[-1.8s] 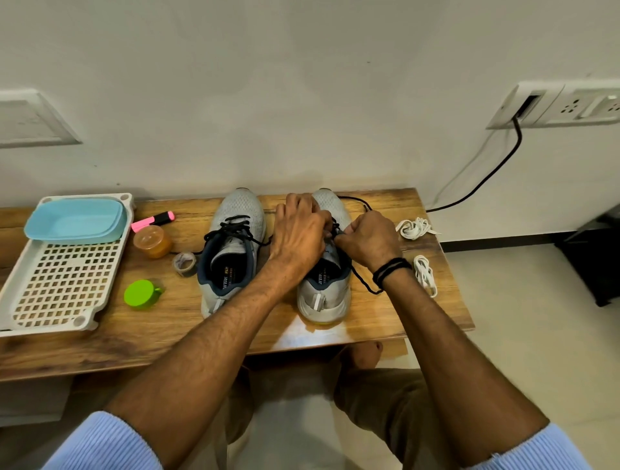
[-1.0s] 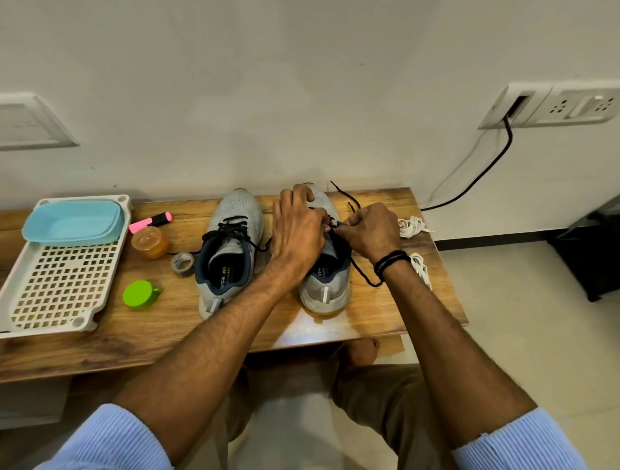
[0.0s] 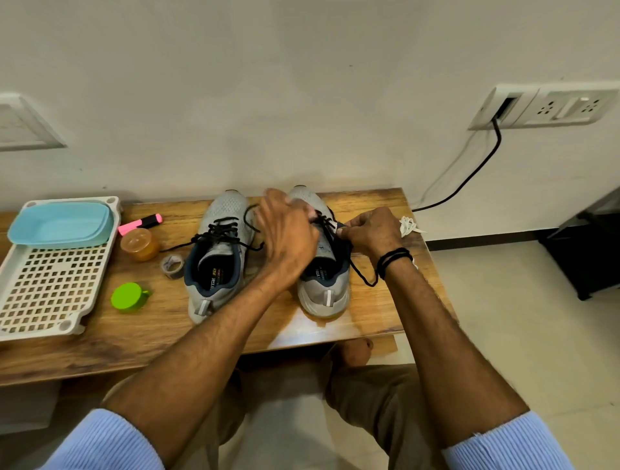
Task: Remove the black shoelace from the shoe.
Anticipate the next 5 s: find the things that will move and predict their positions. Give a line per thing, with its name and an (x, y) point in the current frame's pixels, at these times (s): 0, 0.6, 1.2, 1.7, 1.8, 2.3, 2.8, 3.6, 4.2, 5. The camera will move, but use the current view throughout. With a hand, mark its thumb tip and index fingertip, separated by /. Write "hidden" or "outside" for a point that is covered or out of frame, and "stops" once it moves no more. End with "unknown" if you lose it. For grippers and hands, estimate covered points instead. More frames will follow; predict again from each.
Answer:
grey sneaker: (321, 255) (327, 257) (327, 259) (325, 260) (324, 260) (323, 255) (319, 254) (318, 254) (314, 258) (308, 260)
black shoelace: (324, 223) (334, 227) (330, 228) (327, 230) (327, 230) (325, 223) (313, 220) (322, 221) (306, 225) (305, 226)
left hand: (305, 222)/(306, 211) (324, 230)/(329, 217) (320, 233)/(327, 228) (319, 230)/(327, 228) (319, 232)/(327, 230) (293, 201)/(305, 186) (295, 209)/(273, 185) (299, 230)/(297, 231) (284, 230)/(282, 224) (283, 226)/(285, 229)
right hand: (335, 230)/(346, 231) (334, 232)/(343, 238) (332, 233)/(341, 238) (331, 229)/(335, 230) (332, 229)/(335, 232) (333, 229)/(336, 232) (323, 219)/(338, 216) (349, 234)/(366, 223) (305, 226)/(302, 219) (305, 231)/(306, 218)

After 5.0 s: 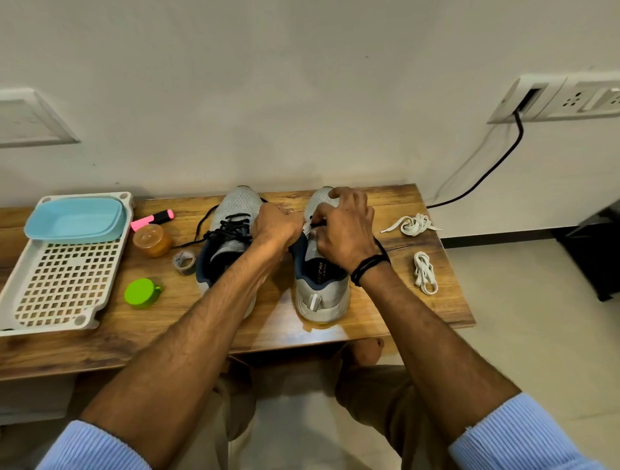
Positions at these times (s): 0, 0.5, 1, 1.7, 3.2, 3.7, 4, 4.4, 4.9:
black shoelace: (318, 223) (332, 219) (321, 215) (317, 216) (307, 223) (308, 224) (310, 222) (311, 221) (306, 223)
left hand: (295, 223)/(297, 225) (290, 218)/(294, 225) (288, 222)/(294, 226) (284, 221)/(289, 225) (302, 226)/(297, 234) (300, 230)/(302, 240) (300, 230)/(302, 239) (299, 228)/(305, 238) (295, 227)/(296, 237)
right hand: (318, 228)/(318, 215) (371, 207)/(375, 203) (336, 217)/(347, 210) (338, 216)/(346, 212) (312, 216)/(316, 214) (316, 218)/(316, 225) (316, 218)/(319, 226) (321, 215)/(322, 223) (319, 227)/(314, 226)

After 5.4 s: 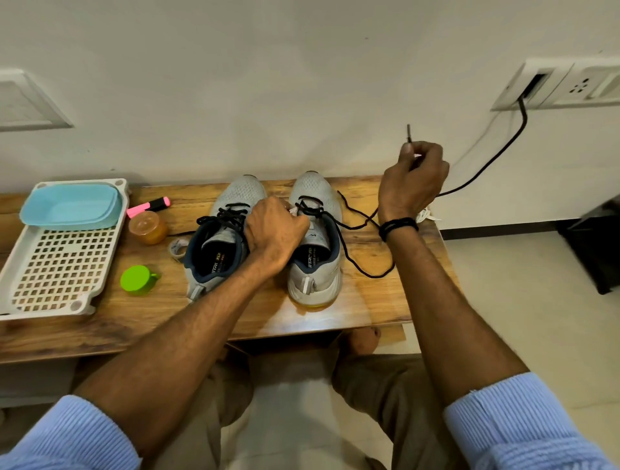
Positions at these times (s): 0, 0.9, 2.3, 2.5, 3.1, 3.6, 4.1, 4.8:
black shoelace: (339, 219) (326, 215) (320, 212) (321, 212) (320, 209) (321, 207) (326, 214) (325, 211)
left hand: (293, 219)/(290, 227) (312, 213)/(309, 203) (312, 210)/(312, 203) (309, 213)/(310, 205) (305, 211)/(302, 201) (307, 213)/(301, 208) (317, 214)/(316, 203) (309, 218)/(311, 204)
right hand: (407, 150)/(410, 150) (323, 207)/(334, 216) (314, 220)/(333, 223) (330, 214)/(339, 211) (332, 212)/(339, 208) (334, 208)/(339, 209) (327, 211)/(335, 219) (327, 212)/(331, 218)

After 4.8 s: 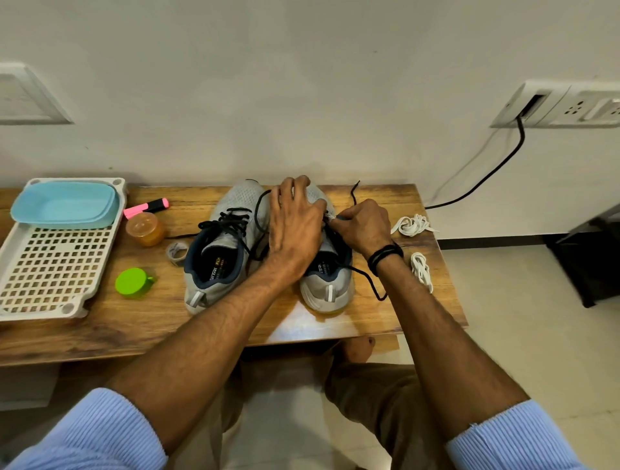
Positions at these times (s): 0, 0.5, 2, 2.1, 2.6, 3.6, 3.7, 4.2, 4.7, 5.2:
grey sneaker: (324, 252) (322, 249) (321, 248) (322, 249) (322, 250) (317, 239) (316, 240) (319, 245) (319, 246) (320, 251)
black shoelace: (327, 219) (317, 211) (322, 212) (324, 214) (326, 217) (321, 207) (322, 205) (321, 207) (317, 210) (318, 211)
left hand: (311, 226)/(314, 212) (297, 204)/(291, 174) (311, 220)/(308, 202) (315, 219)/(314, 206) (321, 218)/(318, 210) (281, 192)/(258, 156) (296, 196)/(291, 179) (304, 209)/(308, 196) (304, 221)/(306, 205) (301, 218)/(307, 210)
right hand: (330, 220)/(333, 227) (331, 221)/(335, 224) (331, 217)/(336, 222) (332, 216)/(339, 221) (333, 221)/(342, 232) (337, 218)/(344, 217) (332, 219)/(334, 202) (326, 209)/(341, 225) (323, 224)/(324, 211) (323, 208)/(327, 212)

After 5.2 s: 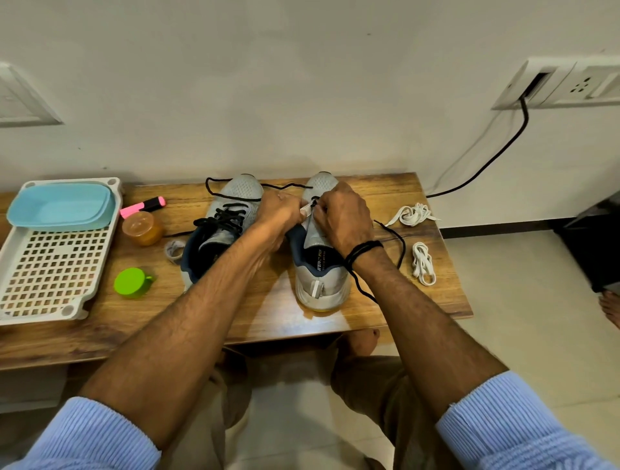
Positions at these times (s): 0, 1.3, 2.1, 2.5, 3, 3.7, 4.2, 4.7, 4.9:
black shoelace: (316, 204) (319, 208) (327, 208) (310, 205) (324, 205) (312, 198) (329, 207) (370, 215) (374, 216)
left hand: (299, 211)/(304, 203) (295, 206)/(304, 208) (293, 208)/(300, 204) (292, 210)/(304, 207) (291, 209)/(303, 207) (292, 211)/(306, 212) (288, 212)/(296, 214) (304, 209)/(292, 208) (304, 210)/(297, 209)
right hand: (320, 200)/(325, 204) (325, 198)/(329, 190) (371, 186)/(383, 186) (314, 209)/(322, 204) (346, 185)/(355, 183) (315, 204)/(316, 199) (389, 185)/(396, 191) (311, 205)/(310, 200) (311, 207)/(314, 200)

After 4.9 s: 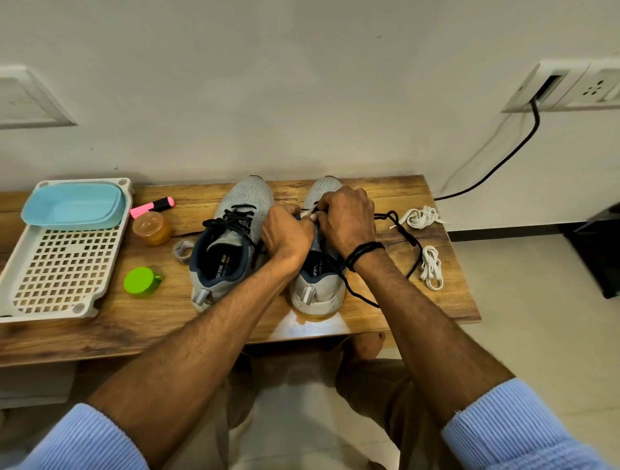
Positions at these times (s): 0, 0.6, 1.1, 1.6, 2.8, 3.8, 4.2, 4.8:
black shoelace: (382, 219) (387, 238) stops
left hand: (312, 212)/(305, 211) (310, 213)/(310, 219) (307, 214)/(315, 221) (306, 215)/(314, 224) (299, 216)/(306, 226) (304, 222)/(306, 216) (304, 221)/(311, 227) (306, 217)/(314, 219)
right hand: (319, 209)/(321, 202) (319, 204)/(318, 206) (317, 205)/(317, 212) (319, 205)/(320, 213) (324, 204)/(319, 210) (317, 212)/(322, 212) (321, 215)/(320, 220) (328, 207)/(326, 217)

